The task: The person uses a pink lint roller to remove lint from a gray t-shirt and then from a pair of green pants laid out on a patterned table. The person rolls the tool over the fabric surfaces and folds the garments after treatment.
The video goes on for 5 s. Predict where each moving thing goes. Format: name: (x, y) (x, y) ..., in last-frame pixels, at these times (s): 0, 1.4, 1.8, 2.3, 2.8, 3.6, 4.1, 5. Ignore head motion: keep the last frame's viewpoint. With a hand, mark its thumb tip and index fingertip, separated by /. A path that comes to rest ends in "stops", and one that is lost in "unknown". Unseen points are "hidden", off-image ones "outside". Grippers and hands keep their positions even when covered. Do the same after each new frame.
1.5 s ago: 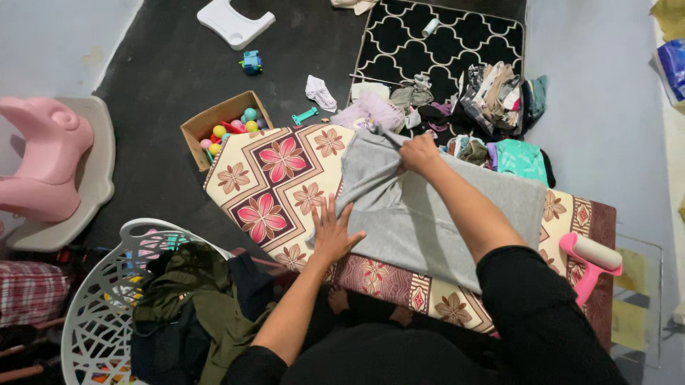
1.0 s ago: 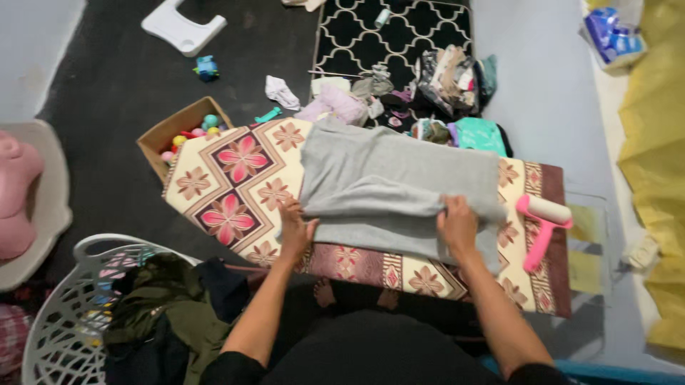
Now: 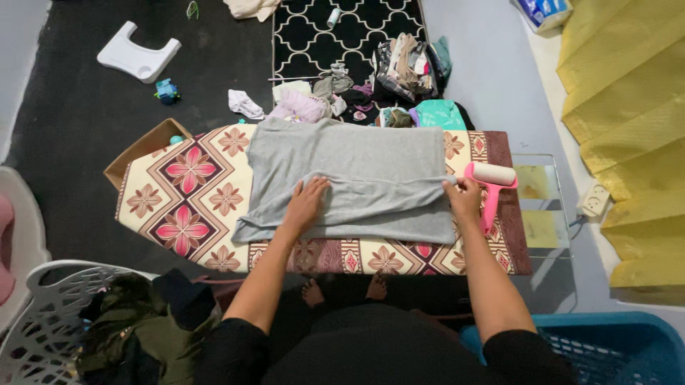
gray t-shirt: (348, 180) (350, 180) (341, 175) (348, 172) (333, 176) (335, 171) (338, 185) (346, 192)
left hand: (317, 201)/(326, 182) (313, 199)/(314, 178) (287, 183)/(279, 161) (260, 148)/(254, 145) (247, 148)/(241, 147) (241, 147)/(237, 147) (252, 151)/(246, 142) (291, 188)/(308, 169)
right hand: (444, 183)/(455, 184) (460, 198)/(462, 187) (442, 186)/(447, 173) (278, 140)/(256, 123) (321, 124)/(323, 115) (320, 181)/(325, 175) (363, 156)/(362, 145) (435, 171)/(436, 159)

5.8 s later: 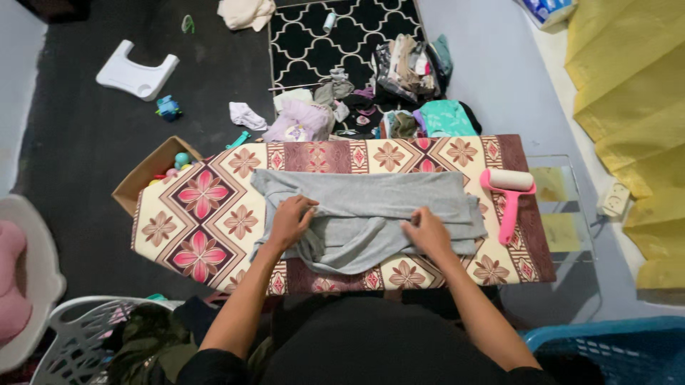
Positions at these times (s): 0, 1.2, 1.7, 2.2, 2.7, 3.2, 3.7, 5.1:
gray t-shirt: (364, 216) (367, 216) (365, 216) (366, 213) (363, 209) (365, 213) (362, 216) (417, 244)
left hand: (311, 214)/(314, 207) (279, 197)/(276, 189) (285, 177)/(280, 173) (280, 178)/(275, 173) (272, 175)/(271, 162) (364, 235)/(368, 206) (345, 220)/(345, 202) (386, 225)/(394, 206)
right hand: (406, 225)/(416, 220) (463, 208)/(467, 196) (403, 211)/(406, 203) (327, 213)/(327, 209) (368, 225)/(362, 221) (464, 209)/(475, 204) (447, 207)/(463, 197) (424, 243)/(425, 224)

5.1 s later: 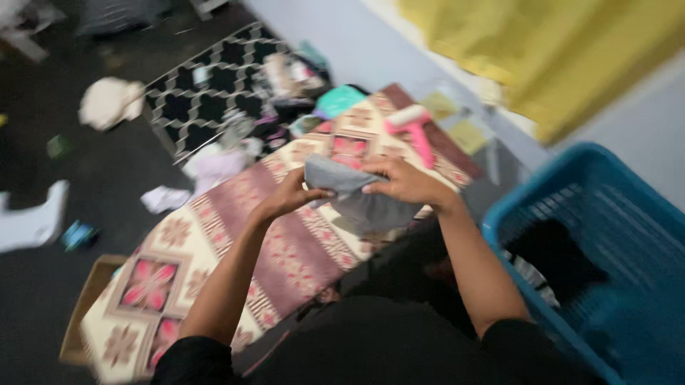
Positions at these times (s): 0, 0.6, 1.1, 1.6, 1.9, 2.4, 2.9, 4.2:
gray t-shirt: (359, 195) outside (650, 237) (606, 229) (581, 252) (629, 279) (629, 279) hidden
left hand: (332, 197)/(332, 180) (636, 198)/(631, 192) (597, 213)/(596, 209) (573, 252)/(569, 251) (554, 260)/(553, 255) (544, 224)/(546, 220) (417, 290)/(422, 284) outside
right hand: (365, 192)/(360, 177) outside (673, 245)/(684, 238) (618, 266)/(609, 258) (600, 292)/(596, 272) (573, 248)/(572, 238) (476, 275)/(469, 265) outside

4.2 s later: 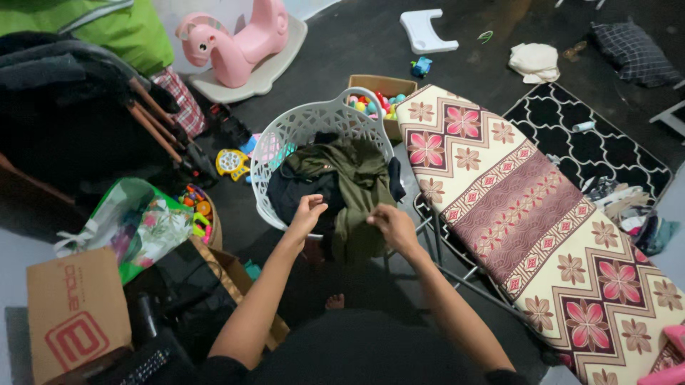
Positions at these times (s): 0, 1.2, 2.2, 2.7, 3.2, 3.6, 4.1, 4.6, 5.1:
olive green pants: (353, 187) (470, 199) (527, 209) (538, 193) (513, 193) (508, 195) (515, 196) (535, 159) (510, 187)
left hand: (326, 204)/(321, 196) (425, 139)/(445, 112) (440, 204)/(422, 164) (469, 108)/(473, 89) (443, 123)/(427, 115) (457, 129)/(439, 126) (472, 109)/(467, 113) (437, 99)/(434, 102) (406, 147)/(393, 124)
right hand: (369, 221)/(374, 218) (539, 221)/(544, 213) (531, 248)/(532, 245) (543, 216)/(539, 213) (553, 232)/(579, 240) (550, 249)/(549, 250) (572, 246)/(570, 250) (582, 224)/(601, 214) (600, 258)/(596, 251)

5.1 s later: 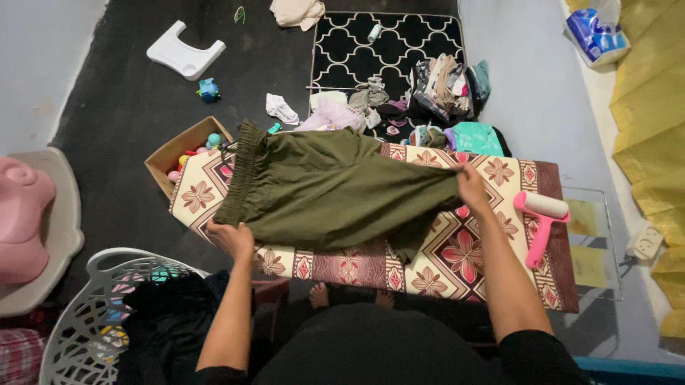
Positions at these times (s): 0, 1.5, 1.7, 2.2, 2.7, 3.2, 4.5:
olive green pants: (342, 192) (358, 192) (353, 189) (336, 198) (335, 198) (346, 203) (372, 208)
pink lint roller: (543, 217) (543, 217) (543, 217) (543, 217) (543, 217) (543, 217) (589, 188)
left hand: (241, 222)/(208, 219) (256, 185)/(232, 181) (245, 177)/(232, 175) (260, 180)/(252, 159) (421, 238)/(427, 227) (479, 244)/(492, 222) (515, 255)/(519, 250)
right hand: (458, 173)/(451, 169) (345, 242)/(345, 226) (336, 232)/(338, 223) (358, 226)/(360, 213) (487, 243)/(490, 238) (542, 218)/(556, 224) (576, 204)/(587, 206)

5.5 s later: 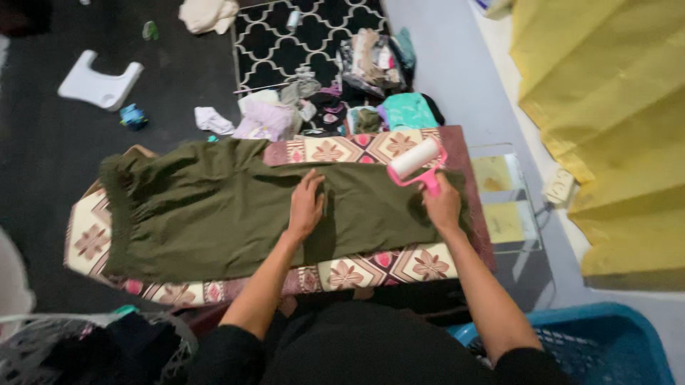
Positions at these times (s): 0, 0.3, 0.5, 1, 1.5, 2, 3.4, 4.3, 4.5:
olive green pants: (268, 212) (266, 208) (266, 208) (283, 201) (288, 199) (278, 192) (278, 205) stops
pink lint roller: (418, 166) (329, 199) (284, 206) (207, 227) (116, 233) (190, 224) (130, 283) (136, 242) (133, 236)
left hand: (322, 196)/(321, 177) (247, 232)/(241, 216) (184, 245)/(171, 232) (122, 264)/(109, 265) (123, 261)/(119, 260) (122, 260)/(118, 260) (114, 259)/(110, 260) (143, 272)/(110, 245) (141, 271)/(111, 243)
right hand: (425, 188)/(428, 182) (340, 215)/(347, 203) (299, 217)/(304, 205) (225, 231)/(230, 221) (133, 233)/(137, 222) (204, 221)/(206, 211) (148, 283)/(151, 268) (152, 245)/(158, 233) (146, 234)/(151, 221)

